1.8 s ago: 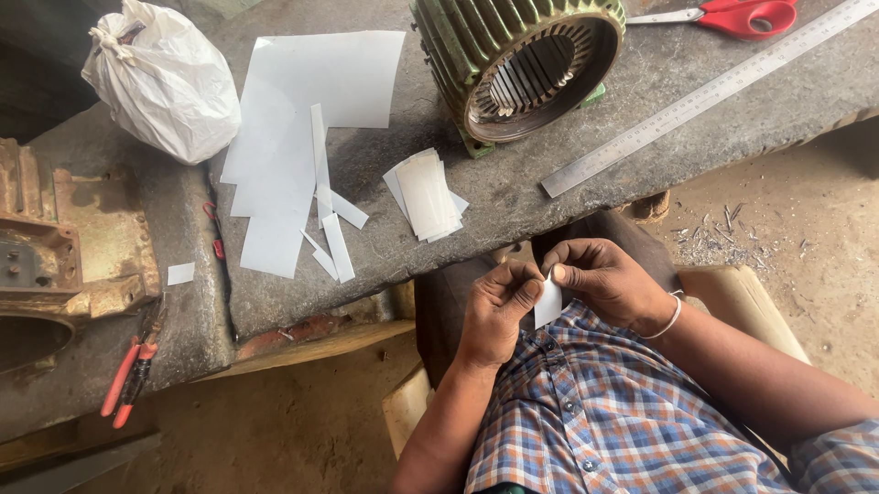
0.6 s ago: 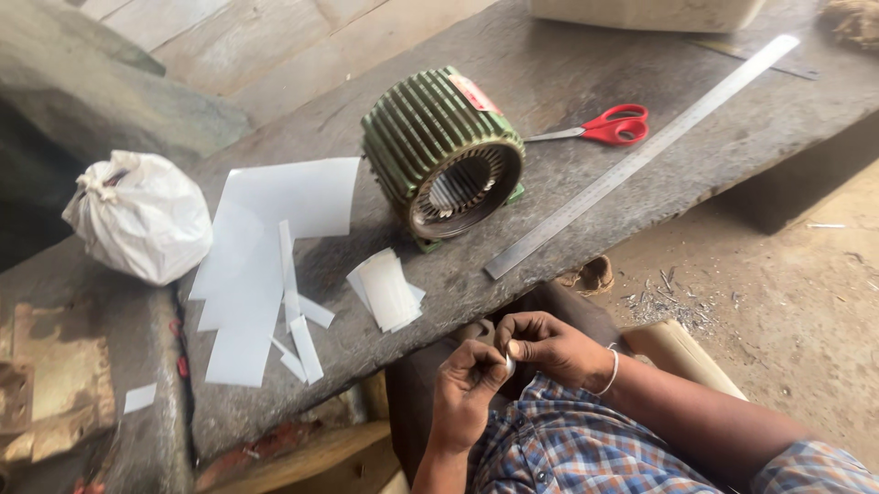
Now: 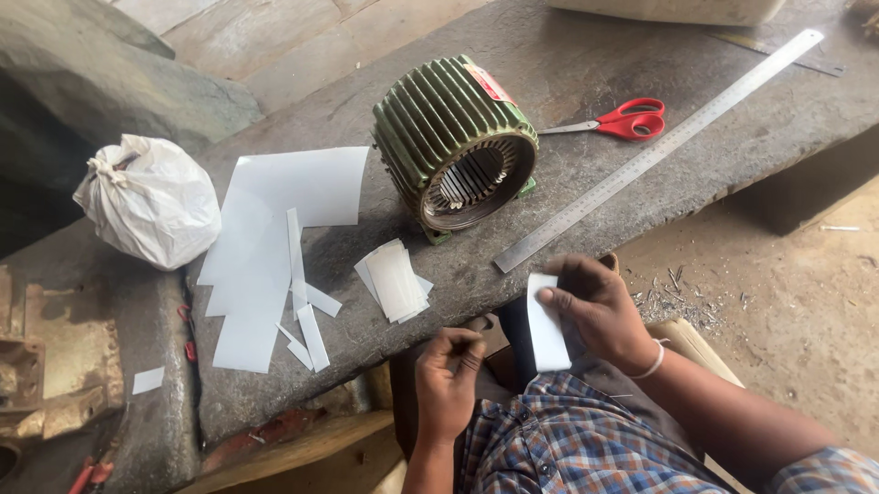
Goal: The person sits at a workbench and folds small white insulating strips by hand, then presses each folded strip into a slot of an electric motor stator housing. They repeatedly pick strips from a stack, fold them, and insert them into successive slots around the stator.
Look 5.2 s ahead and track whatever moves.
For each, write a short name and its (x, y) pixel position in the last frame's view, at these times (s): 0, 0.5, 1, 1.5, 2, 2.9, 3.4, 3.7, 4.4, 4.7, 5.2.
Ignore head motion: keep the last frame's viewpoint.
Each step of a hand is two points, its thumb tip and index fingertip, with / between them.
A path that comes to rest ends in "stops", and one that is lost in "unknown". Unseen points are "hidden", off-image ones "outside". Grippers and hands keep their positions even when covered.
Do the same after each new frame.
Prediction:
white insulating strip: (547, 322) (525, 383) (526, 381) (527, 383) (522, 376) (512, 371) (510, 364) (507, 368) (511, 347) (465, 285) (483, 278)
long steel ruler: (674, 137) (674, 137) (674, 137) (674, 137) (674, 137) (674, 137) (674, 137) (674, 137) (674, 137) (668, 145) (670, 156)
left hand: (484, 343)/(483, 342) (504, 354)/(499, 344) (502, 357)/(497, 346) (509, 354)/(503, 350) (505, 354)/(501, 352) (501, 354)/(505, 353) (496, 354)/(498, 352) (492, 350)/(491, 344) (500, 339)/(497, 344) (497, 297)/(498, 291) (516, 310)/(517, 274)
right hand: (543, 298)/(538, 273) (517, 356)/(512, 347) (519, 355)/(511, 343) (521, 355)/(515, 350) (517, 349)/(516, 344) (516, 340)/(507, 346) (518, 336)/(508, 348) (517, 344)/(512, 353) (524, 351)/(516, 345) (517, 266)/(507, 240) (529, 259)/(513, 249)

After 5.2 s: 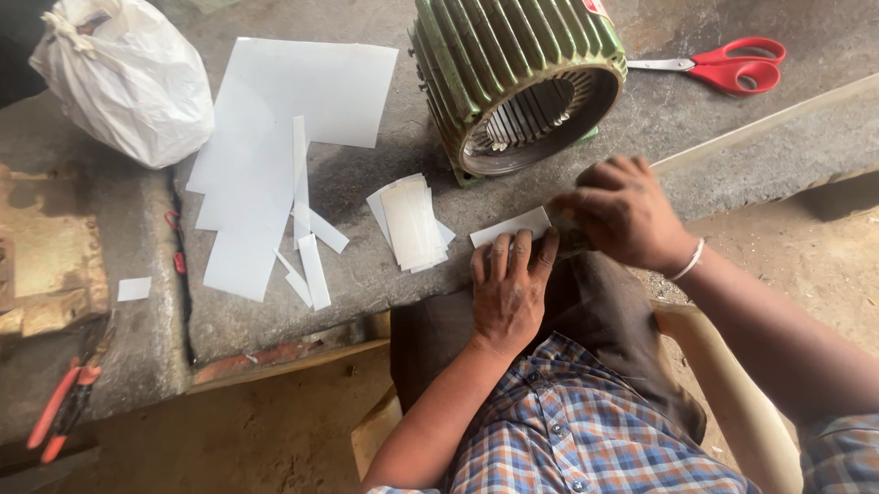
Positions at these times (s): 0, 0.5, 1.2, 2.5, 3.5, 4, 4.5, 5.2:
white insulating strip: (511, 229) (515, 244) (512, 231) (513, 236) (510, 234) (523, 331) (526, 311) (581, 151)
left hand: (540, 270)/(551, 231) (543, 277)/(556, 241) (538, 263)/(530, 228) (548, 274)/(555, 239) (534, 270)/(530, 239) (518, 324)/(508, 324) (508, 327)/(502, 296) (507, 308)/(504, 283)
right hand: (569, 218)/(554, 204) (553, 224)/(540, 203) (567, 241)/(547, 218) (563, 232)/(544, 212) (569, 246)/(550, 221) (534, 326)/(526, 315) (509, 346)/(505, 292) (564, 145)/(580, 137)

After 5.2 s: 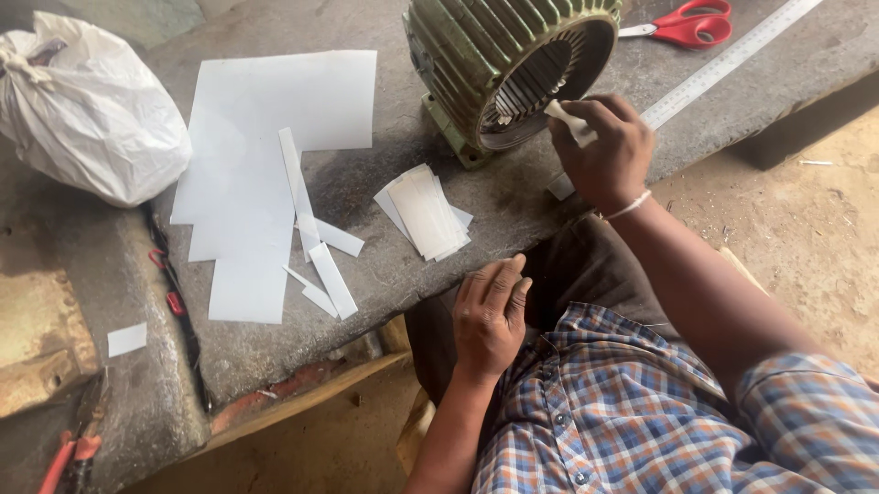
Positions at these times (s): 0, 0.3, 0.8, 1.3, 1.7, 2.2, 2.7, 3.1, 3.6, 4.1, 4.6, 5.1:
white insulating strip: (569, 119) (564, 120) (551, 115) (551, 121) (559, 86) (556, 114) (549, 100) (553, 92) (554, 87) stops
white insulating strip: hidden hidden hidden hidden hidden hidden hidden hidden hidden (381, 259) (545, 325) (571, 324)
left hand: (530, 279)/(522, 255) (530, 283)/(528, 260) (528, 284)/(527, 262) (525, 285)/(523, 255) (525, 285)/(522, 256) (524, 287)/(522, 260) (522, 289)/(520, 261) (523, 292)/(520, 264) (506, 284)/(500, 265) (435, 298)/(396, 284) (532, 304)/(523, 299) (550, 303)/(540, 287)
right hand: (552, 116)/(566, 106) (550, 113)/(559, 112) (539, 114)/(551, 108) (541, 129)/(557, 116) (540, 111)/(552, 120) (548, 114)/(555, 116) (552, 114)/(572, 100) (547, 112)/(570, 105) (554, 115)/(565, 107) (556, 103)/(572, 107) (540, 303)/(528, 287) (563, 300)/(557, 290)

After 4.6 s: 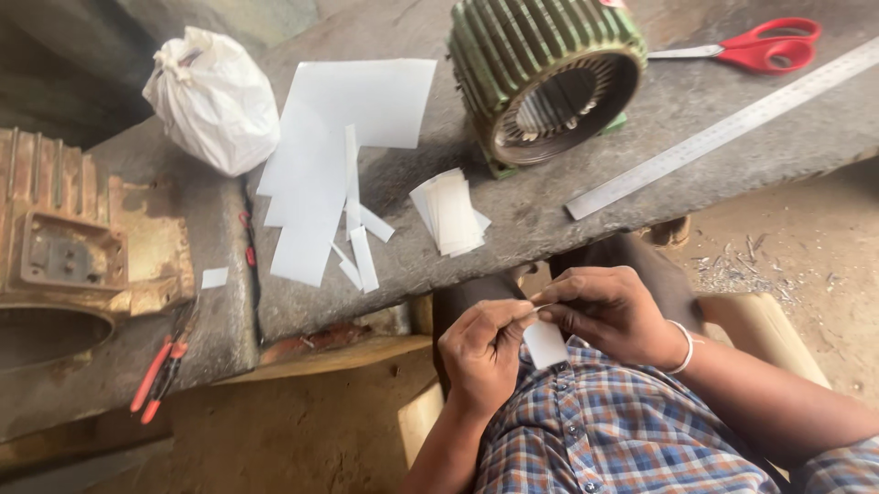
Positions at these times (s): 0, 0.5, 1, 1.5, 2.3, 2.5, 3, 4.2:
white insulating strip: (543, 338) (571, 343) (569, 335) (568, 341) (563, 333) (558, 330) (557, 339) (554, 328)
left hand: (531, 316)/(523, 309) (554, 318)/(548, 301) (551, 317)/(545, 303) (555, 319)/(551, 307) (554, 316)/(546, 308) (552, 317)/(548, 315) (544, 318)/(546, 315) (547, 309)/(546, 308)
right hand: (545, 316)/(535, 299) (568, 318)/(562, 307) (569, 321)/(559, 295) (568, 315)/(562, 306) (564, 312)/(564, 305) (567, 316)/(559, 312) (569, 315)/(557, 325) (562, 322)/(559, 327)

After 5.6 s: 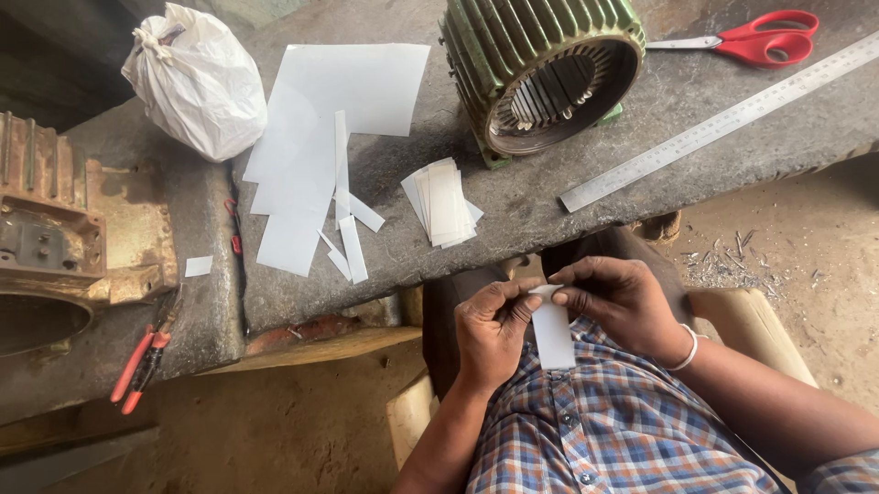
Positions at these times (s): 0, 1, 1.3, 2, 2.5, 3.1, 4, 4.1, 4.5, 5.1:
white insulating strip: (552, 328) (561, 333) (560, 332) (555, 323) (544, 320) (542, 324) (543, 326) (543, 313) (522, 223) (522, 216)
long steel ruler: (802, 84) (802, 84) (802, 84) (802, 84) (802, 84) (802, 84) (802, 84) (802, 84) (817, 74) (800, 89)
left hand: (538, 299)/(537, 286) (548, 301)/(542, 295) (548, 302)/(542, 299) (545, 306)/(540, 301) (536, 301)/(538, 298) (544, 310)/(544, 310) (545, 303)/(541, 307) (540, 298)/(532, 300) (549, 239)/(543, 228) (554, 252)/(565, 215)
right hand: (559, 297)/(550, 283) (560, 301)/(553, 295) (559, 304)/(552, 301) (556, 301)/(554, 297) (552, 296)/(542, 301) (558, 306)/(549, 309) (560, 331)/(559, 330) (559, 328)/(560, 317) (581, 206)/(568, 169) (576, 215)/(559, 194)

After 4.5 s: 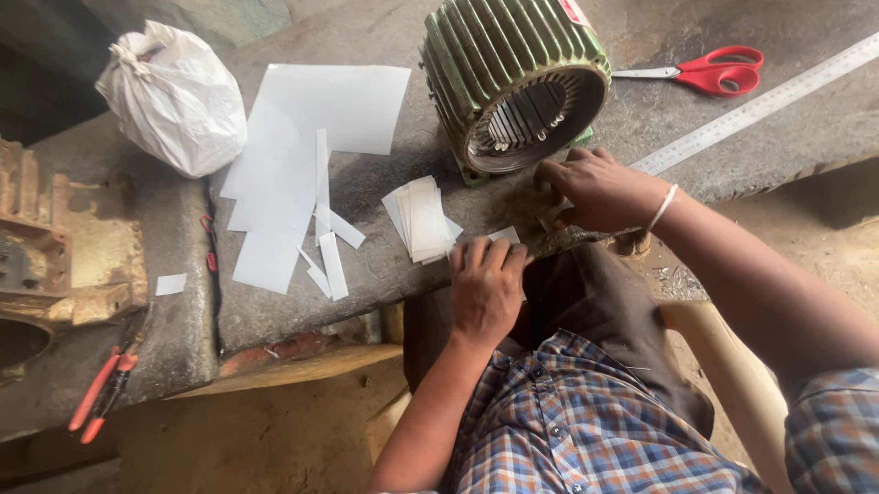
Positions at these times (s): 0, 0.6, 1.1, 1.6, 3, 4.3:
long steel ruler: (762, 106) (752, 121) (735, 105) (731, 95) (745, 117) (725, 92)
left hand: (526, 256)/(520, 246) (531, 269)/(541, 233) (535, 277)/(543, 243) (527, 272)/(521, 238) (560, 273)/(547, 231) (534, 271)/(526, 240)
right hand: (555, 224)/(543, 188) (551, 233)/(534, 212) (541, 217)/(528, 200) (545, 228)/(524, 206) (565, 212)/(551, 195) (559, 240)/(539, 218)

